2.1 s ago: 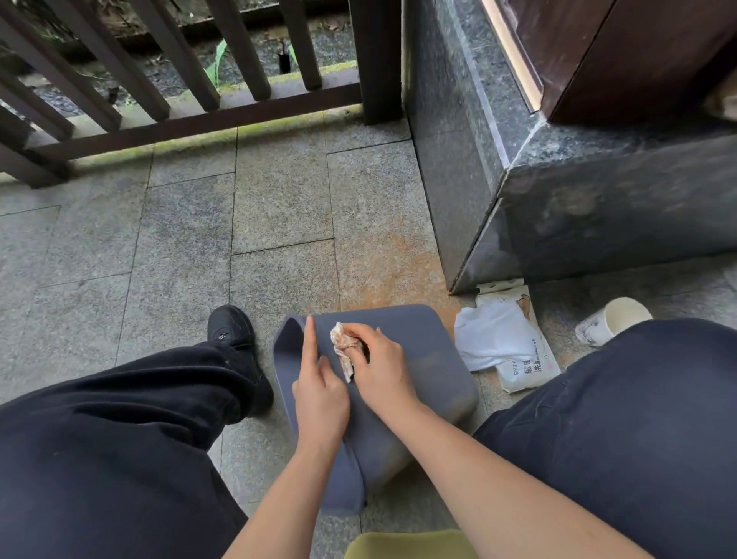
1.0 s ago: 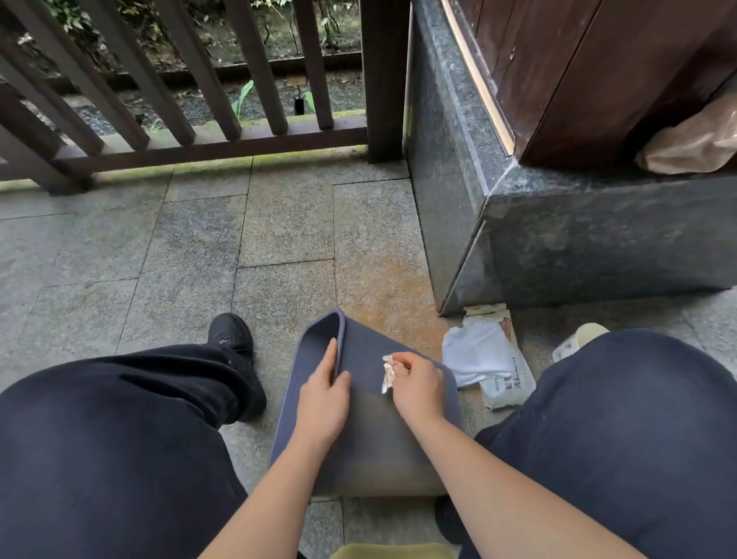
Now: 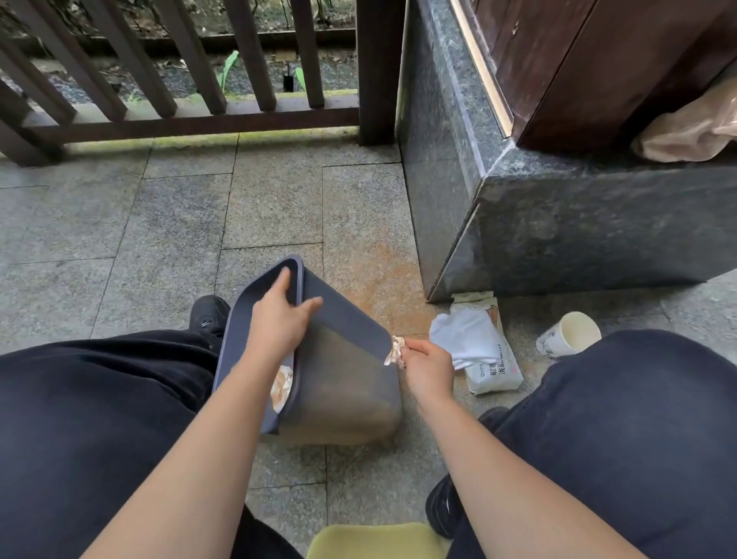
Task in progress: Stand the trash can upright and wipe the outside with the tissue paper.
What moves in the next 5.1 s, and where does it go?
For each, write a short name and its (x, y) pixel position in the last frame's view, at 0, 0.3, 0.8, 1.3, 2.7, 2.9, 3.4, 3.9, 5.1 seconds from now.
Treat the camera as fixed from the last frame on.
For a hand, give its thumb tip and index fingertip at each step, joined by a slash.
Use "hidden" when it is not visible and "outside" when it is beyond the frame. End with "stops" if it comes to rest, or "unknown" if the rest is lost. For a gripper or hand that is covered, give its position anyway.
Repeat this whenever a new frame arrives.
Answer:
gray plastic trash can: (313, 360) (310, 394) (327, 391) (323, 397) (316, 414) (308, 407) (310, 393) (308, 386) (311, 397)
crumpled stained tissue paper: (395, 352) (392, 340) (393, 349) (389, 358) (414, 412) (406, 401) (386, 387) (314, 377) (386, 402)
left hand: (316, 297)/(283, 265) (339, 343)/(333, 311) (385, 396)/(366, 352) (372, 414)/(361, 365) (303, 358)/(294, 326) (286, 348)/(276, 318) (303, 338)/(294, 302) (313, 335)/(309, 303) (295, 354)/(298, 313)
right hand: (405, 349)/(401, 338) (400, 337)/(398, 330) (407, 347)/(404, 338) (398, 354)/(394, 348) (438, 415)/(425, 418) (425, 400)/(410, 399) (400, 400)/(388, 398) (318, 342)/(313, 313) (393, 404)/(399, 383)

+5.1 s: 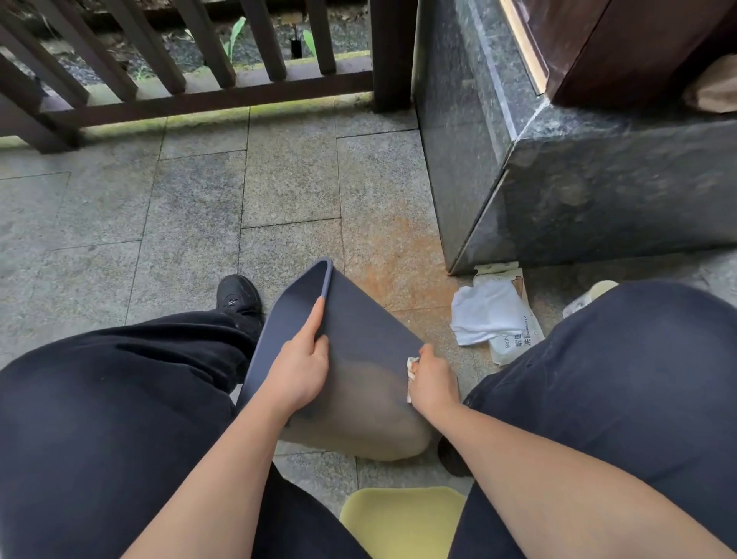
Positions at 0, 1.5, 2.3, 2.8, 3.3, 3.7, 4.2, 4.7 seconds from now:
gray plastic trash can: (340, 371) (341, 373) (343, 368) (350, 360) (359, 374) (356, 370) (355, 369) (345, 359)
crumpled stained tissue paper: (411, 375) (387, 351) (365, 336) (413, 320) (437, 319) (444, 344) (444, 347) (401, 342)
left hand: (321, 331)/(322, 290) (299, 321)/(293, 292) (308, 310)/(285, 285) (346, 311)/(341, 271) (333, 307)/(313, 270) (317, 317)/(311, 276) (329, 309)/(319, 275) (332, 303)/(326, 271)
right hand: (418, 376)/(424, 356) (399, 365)/(398, 344) (374, 335)/(367, 320) (421, 320)/(418, 305) (448, 319)/(443, 307) (462, 345)/(447, 329) (454, 356)/(441, 337) (419, 357)/(400, 327)

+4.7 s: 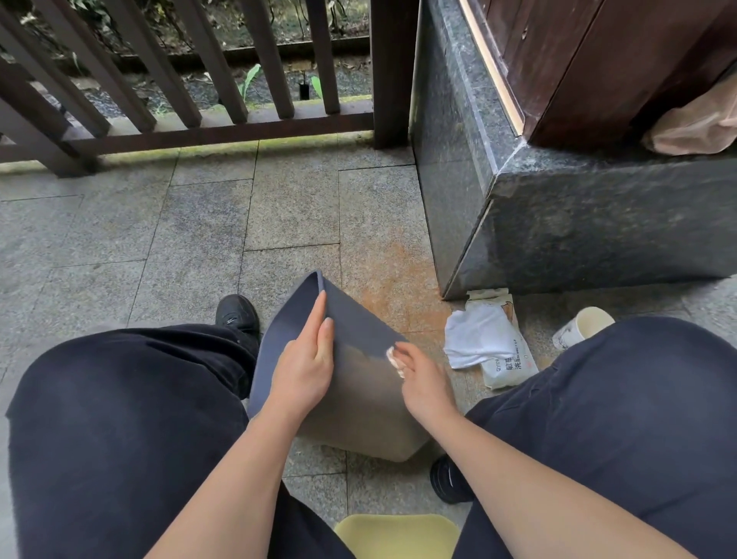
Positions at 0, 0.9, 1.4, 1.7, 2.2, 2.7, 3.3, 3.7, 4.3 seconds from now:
crumpled stained tissue paper: (395, 360) (377, 338) (435, 371) (390, 344) (380, 340) (382, 329) (411, 330) (353, 329) (447, 327)
left hand: (330, 317)/(325, 287) (332, 318)/(317, 289) (339, 323)/(336, 294) (331, 317)/(323, 293) (297, 314)/(297, 299) (306, 315)/(298, 293) (283, 338)/(297, 317) (307, 313)/(302, 296) (327, 296)/(303, 272)
right hand: (411, 374)/(394, 345) (392, 345)/(380, 325) (449, 381)/(440, 382) (406, 353)/(397, 348) (395, 349)/(380, 324) (396, 339)/(385, 321) (429, 343)/(414, 326) (373, 335)/(354, 321) (456, 326)/(446, 329)

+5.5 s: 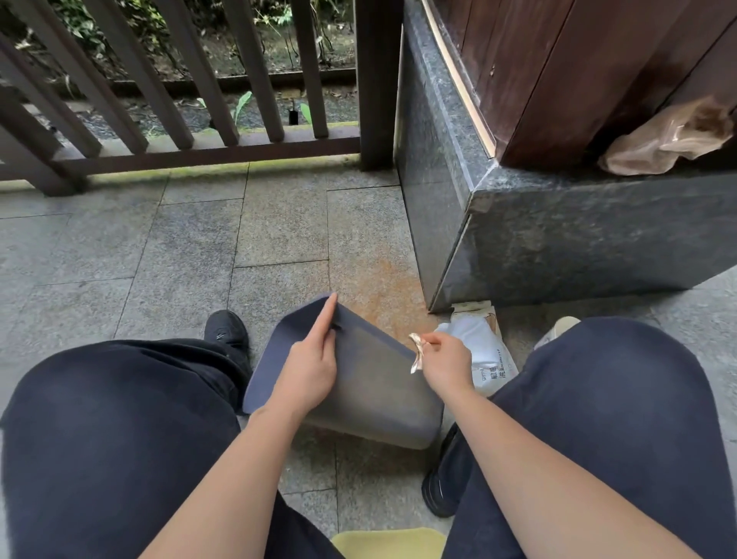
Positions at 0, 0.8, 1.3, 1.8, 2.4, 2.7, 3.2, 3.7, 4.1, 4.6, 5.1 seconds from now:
gray plastic trash can: (343, 376) (344, 366) (345, 360) (345, 365) (341, 367) (346, 367) (347, 369) (344, 366) (343, 369) (347, 361) (352, 367)
crumpled stained tissue paper: (417, 350) (420, 345) (369, 321) (321, 308) (402, 330) (318, 328) (331, 329) (406, 333) (341, 337) (421, 334) (423, 355)
right hand: (430, 344)/(422, 337) (431, 365)/(422, 339) (385, 346)/(371, 311) (340, 341)/(324, 306) (412, 354)/(407, 316) (345, 372)/(320, 331) (355, 370)/(335, 323) (417, 358)/(410, 327) (368, 368)/(346, 332) (430, 349)/(420, 328) (434, 367)/(428, 348)

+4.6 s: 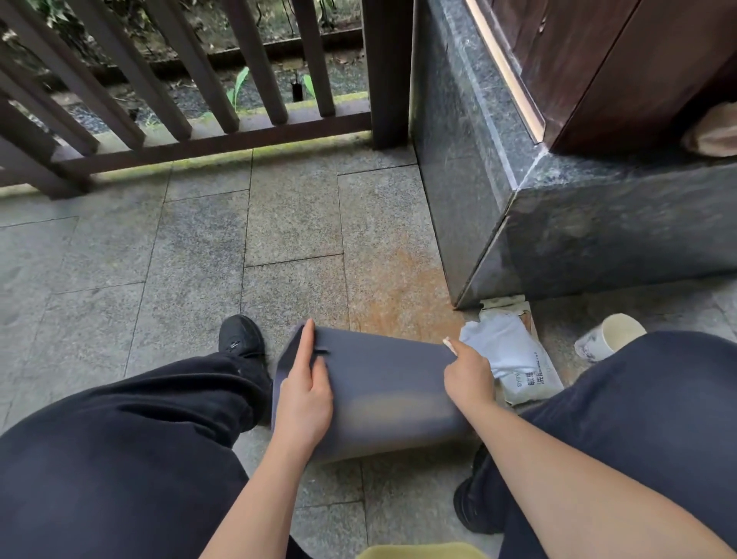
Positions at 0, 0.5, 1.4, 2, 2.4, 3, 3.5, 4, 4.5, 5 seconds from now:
gray plastic trash can: (368, 392) (375, 395) (370, 420) (364, 428) (375, 429) (375, 417) (376, 413) (377, 426) (378, 414) (380, 419)
crumpled stained tissue paper: (449, 345) (453, 371) (354, 357) (429, 350) (421, 360) (445, 352) (409, 350) (440, 361) (468, 370) (359, 363)
left hand: (318, 355)/(310, 317) (322, 339)/(310, 304) (369, 385)/(334, 335) (313, 382)/(322, 348) (341, 354)/(328, 339) (356, 363)/(341, 329) (363, 350)/(348, 320) (340, 360)/(325, 340) (357, 354)/(337, 325) (363, 359)/(354, 328)
right hand: (460, 363)/(448, 336) (467, 387)/(458, 363) (381, 383)/(358, 344) (457, 366)/(439, 345) (430, 367)/(420, 351) (456, 361)/(445, 352) (424, 361)/(407, 339) (372, 395)/(349, 363) (475, 389)/(473, 361) (378, 399)/(365, 360)

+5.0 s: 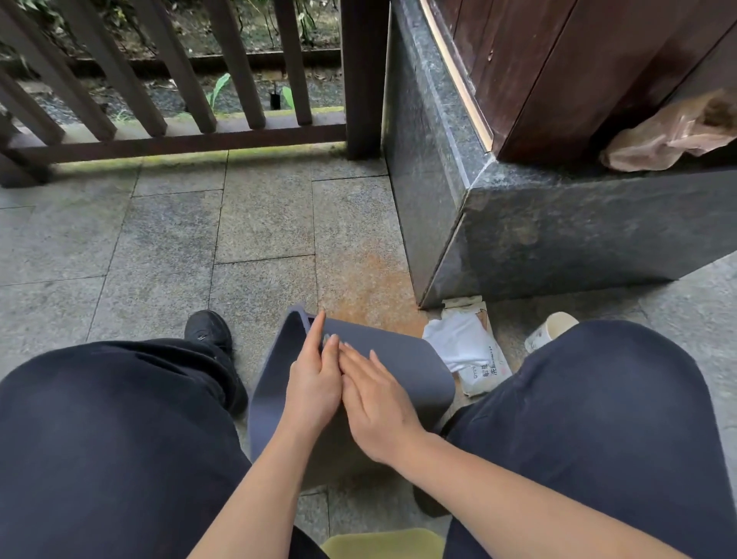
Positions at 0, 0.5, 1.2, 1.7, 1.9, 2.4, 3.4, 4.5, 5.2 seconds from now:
gray plastic trash can: (346, 394) (347, 389) (346, 395) (345, 388) (345, 387) (335, 390) (333, 393) (326, 381) (330, 363)
crumpled stained tissue paper: (328, 340) (433, 361) (325, 343) (417, 320) (430, 332) (369, 333) (395, 323) (416, 345) (396, 338)
left hand: (332, 338)/(325, 311) (324, 331)/(315, 298) (321, 334)/(308, 306) (319, 357)/(310, 320) (313, 344)/(291, 312) (294, 334)/(277, 310) (300, 362)/(272, 328) (303, 343)/(290, 308) (319, 306)/(307, 278)
right hand: (344, 371)/(333, 339) (445, 386)/(438, 352) (355, 385)/(326, 339) (426, 340)/(415, 316) (436, 347)/(430, 331) (395, 383)/(374, 322) (401, 350)/(404, 316) (426, 362)/(414, 352) (397, 363)/(398, 331)

